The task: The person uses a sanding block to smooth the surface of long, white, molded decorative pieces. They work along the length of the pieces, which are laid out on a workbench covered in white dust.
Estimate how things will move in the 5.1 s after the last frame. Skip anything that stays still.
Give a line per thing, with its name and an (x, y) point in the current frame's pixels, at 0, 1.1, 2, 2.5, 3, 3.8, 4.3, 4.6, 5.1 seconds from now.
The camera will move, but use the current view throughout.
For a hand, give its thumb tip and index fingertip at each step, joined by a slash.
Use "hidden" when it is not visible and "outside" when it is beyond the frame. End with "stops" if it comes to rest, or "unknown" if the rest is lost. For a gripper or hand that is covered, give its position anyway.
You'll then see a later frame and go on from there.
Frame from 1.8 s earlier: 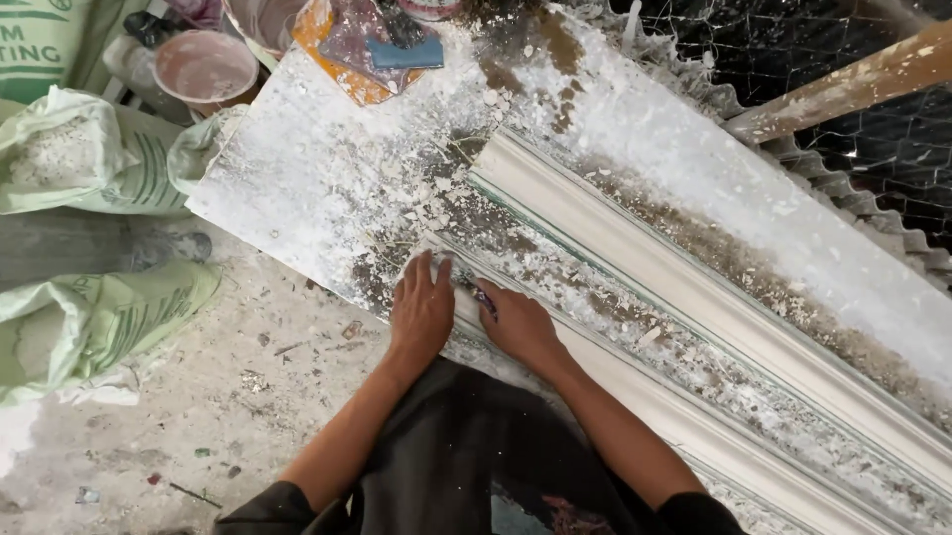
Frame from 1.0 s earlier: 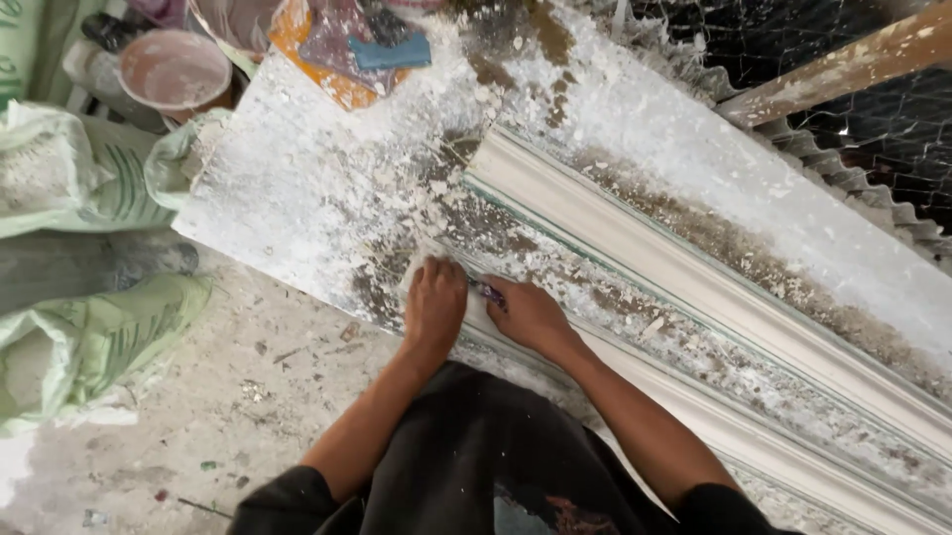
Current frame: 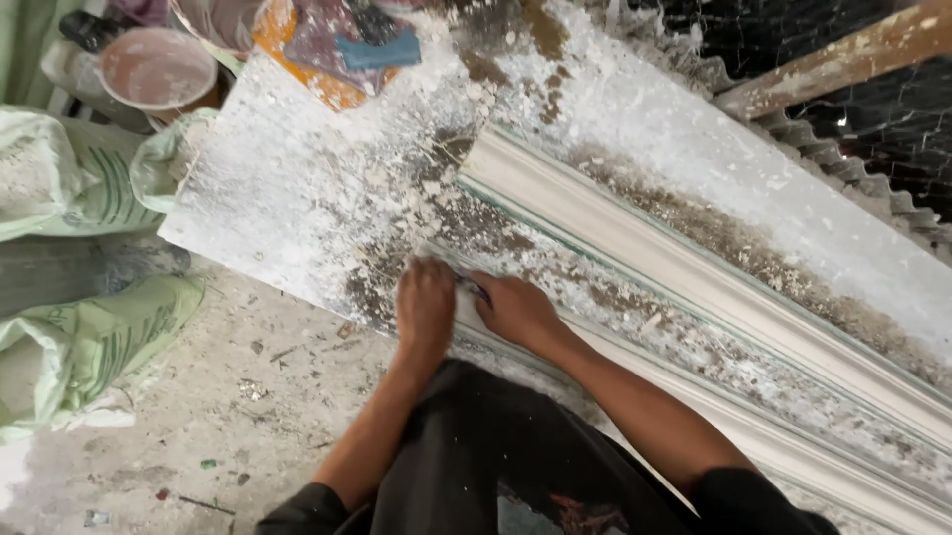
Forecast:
small metal scraper with dark handle: (466, 282) (506, 279) (433, 267) (417, 250) (389, 233) (418, 257) (425, 260) (455, 279) (451, 274)
left hand: (439, 284)/(435, 265) (451, 295)/(439, 263) (429, 301)/(433, 283) (416, 285)/(408, 267) (378, 244)/(386, 221) (368, 245)/(403, 242) (378, 249)/(413, 246) (416, 264)/(448, 262) (414, 259)/(449, 259)
right hand: (476, 303)/(467, 277) (505, 288)/(499, 286) (432, 288)/(439, 265) (529, 346)/(539, 314) (557, 349)/(602, 326) (551, 349)/(595, 327) stops

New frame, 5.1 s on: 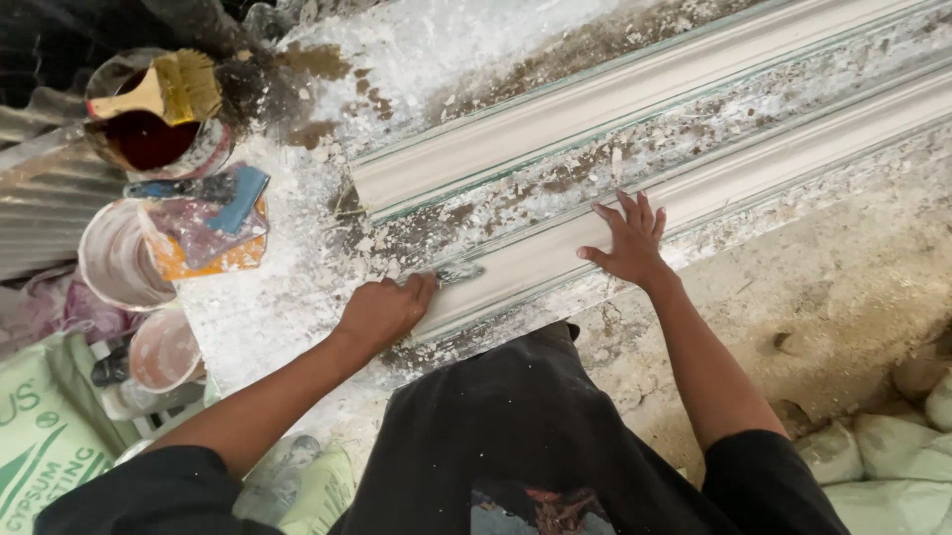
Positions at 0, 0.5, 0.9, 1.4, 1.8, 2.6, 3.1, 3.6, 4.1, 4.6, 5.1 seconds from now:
small metal scraper with dark handle: (443, 276) (497, 256) (514, 248) (509, 246) (455, 254) (502, 232) (521, 230) (484, 246) (532, 229) (525, 230) (511, 266)
left hand: (407, 294)/(430, 268) (463, 275)/(478, 255) (484, 267)/(496, 249) (483, 269)/(494, 251) (447, 274)/(444, 263) (496, 245)/(481, 247) (507, 244)/(501, 240) (476, 258)/(474, 242) (520, 237)/(509, 243) (518, 243)/(497, 246) (470, 291)/(493, 263)
right hand: (577, 255)/(598, 207) (575, 255)/(594, 207) (574, 255)/(595, 208) (573, 253)/(594, 205) (574, 254)/(596, 205) (575, 254)/(596, 205) (577, 255)/(596, 206) (575, 254)/(609, 197) (572, 259)/(618, 197) (574, 259)/(624, 200) (682, 232)/(711, 179)

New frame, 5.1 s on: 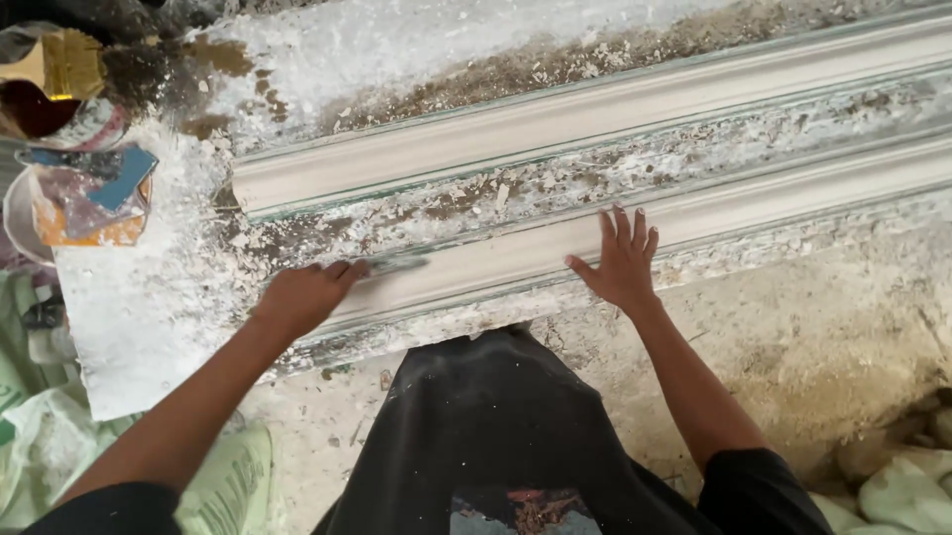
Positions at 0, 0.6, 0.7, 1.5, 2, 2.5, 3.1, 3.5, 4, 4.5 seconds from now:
small metal scraper with dark handle: (382, 267) (445, 260) (479, 250) (476, 255) (505, 245) (445, 244) (433, 245) (453, 241) (474, 230) (528, 226)
left hand: (332, 285)/(364, 263) (399, 270)/(432, 251) (435, 266)/(459, 247) (426, 271)/(456, 249) (478, 288)/(484, 256) (423, 260)/(422, 244) (421, 258)/(424, 238) (439, 259)/(446, 233) (457, 243)/(461, 225) (500, 242)/(507, 225)

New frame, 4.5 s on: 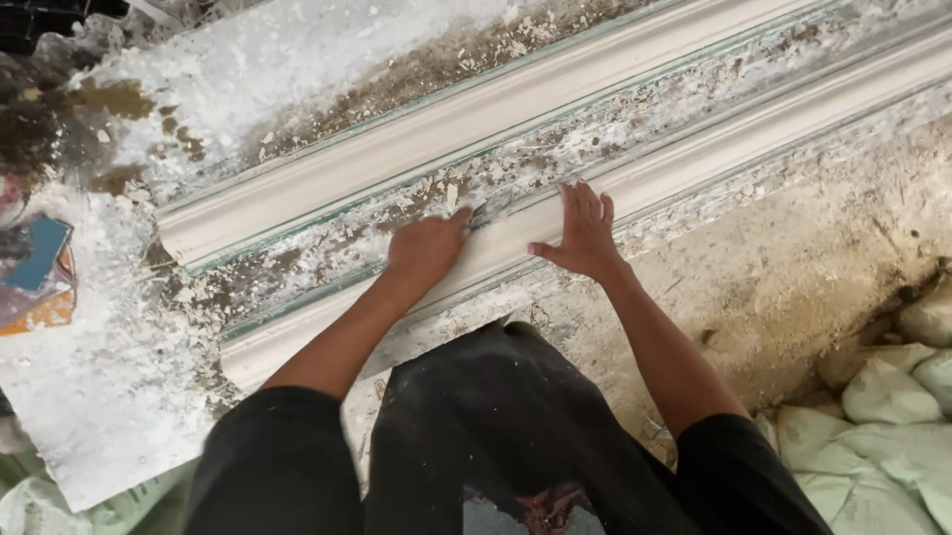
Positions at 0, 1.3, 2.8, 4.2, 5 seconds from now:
small metal scraper with dark handle: (479, 217) (455, 246) (471, 240) (533, 216) (541, 224)
left hand: (454, 239)/(458, 220) (415, 273)/(437, 243) (429, 266)/(449, 239) (493, 235)/(515, 212) (503, 246)/(530, 222)
right hand: (528, 248)/(565, 183) (530, 248)/(567, 181) (526, 251)/(563, 182) (616, 213)/(641, 162) (619, 219)/(639, 161)

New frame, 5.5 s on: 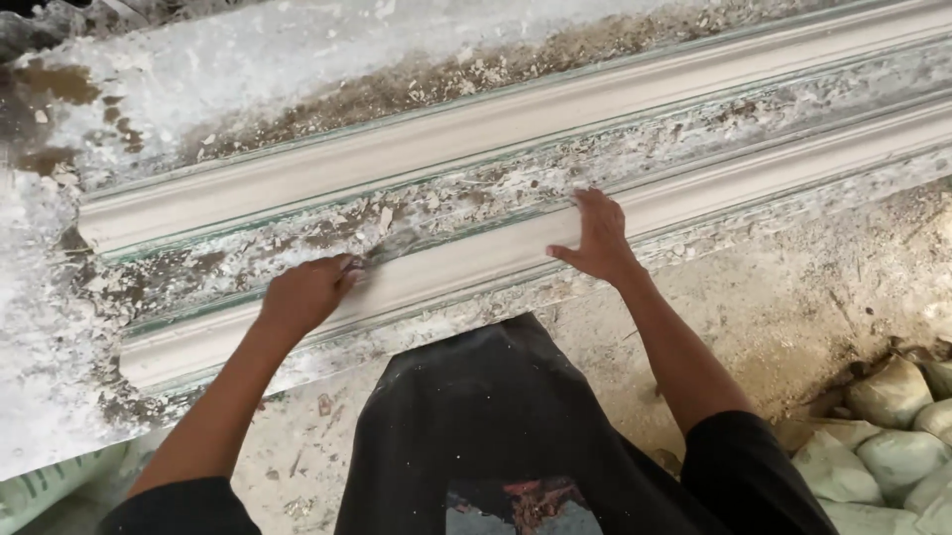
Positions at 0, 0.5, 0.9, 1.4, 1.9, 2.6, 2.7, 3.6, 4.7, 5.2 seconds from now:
small metal scraper with dark handle: (375, 257) (421, 251) (441, 231) (466, 229) (493, 235) (578, 213) (570, 212) (513, 236) (651, 207) (463, 244)
left hand: (362, 279)/(362, 269) (418, 268)/(404, 256) (428, 249)/(421, 241) (454, 248)/(471, 221) (446, 257)/(484, 240) (538, 226)/(561, 215) (541, 235)/(562, 225) (468, 262)/(508, 233) (615, 215)/(622, 202) (454, 263)/(445, 249)
right hand: (550, 250)/(576, 191) (549, 248)/(573, 196) (558, 250)/(587, 196) (582, 237)/(634, 184) (583, 241)/(634, 185) (585, 242)/(634, 184) (585, 240)/(633, 185) (667, 218)/(686, 172) (668, 228)/(687, 177) (670, 225)/(690, 177)

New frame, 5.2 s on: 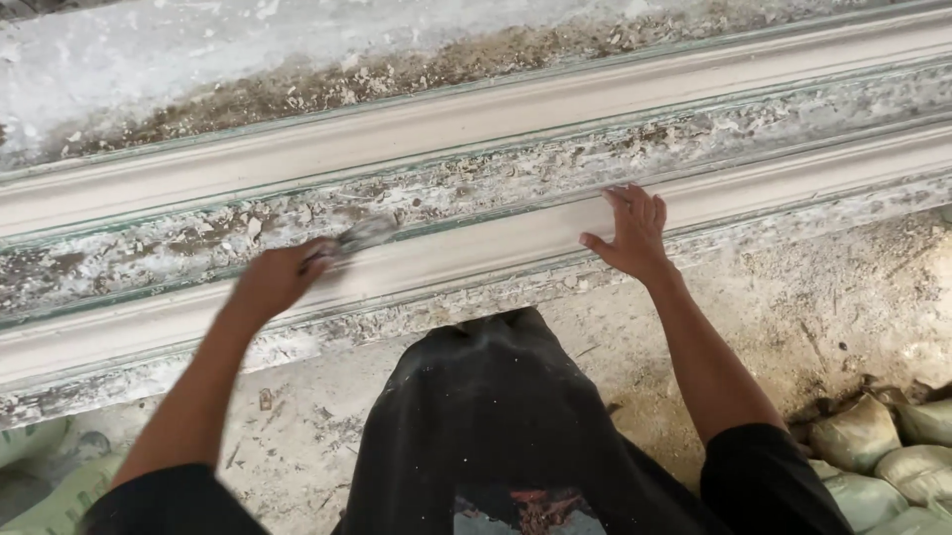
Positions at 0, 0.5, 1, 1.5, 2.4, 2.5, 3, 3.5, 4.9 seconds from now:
small metal scraper with dark handle: (347, 242) (450, 223) (490, 209) (451, 224) (497, 231) (537, 220) (580, 211) (586, 209) (578, 217)
left hand: (330, 261)/(331, 245) (431, 244)/(438, 223) (481, 222)/(470, 225) (438, 245)/(441, 210) (448, 256)/(478, 226) (490, 240)/(518, 214) (531, 230)/(561, 207) (545, 223)/(565, 204) (538, 228)/(559, 208)
right hand: (579, 239)/(607, 189) (579, 241)/(604, 192) (581, 241)/(606, 191) (586, 240)/(612, 191) (587, 242)/(616, 190) (581, 242)/(613, 189) (672, 214)/(693, 170) (673, 213)/(691, 174) (673, 229)/(695, 178)

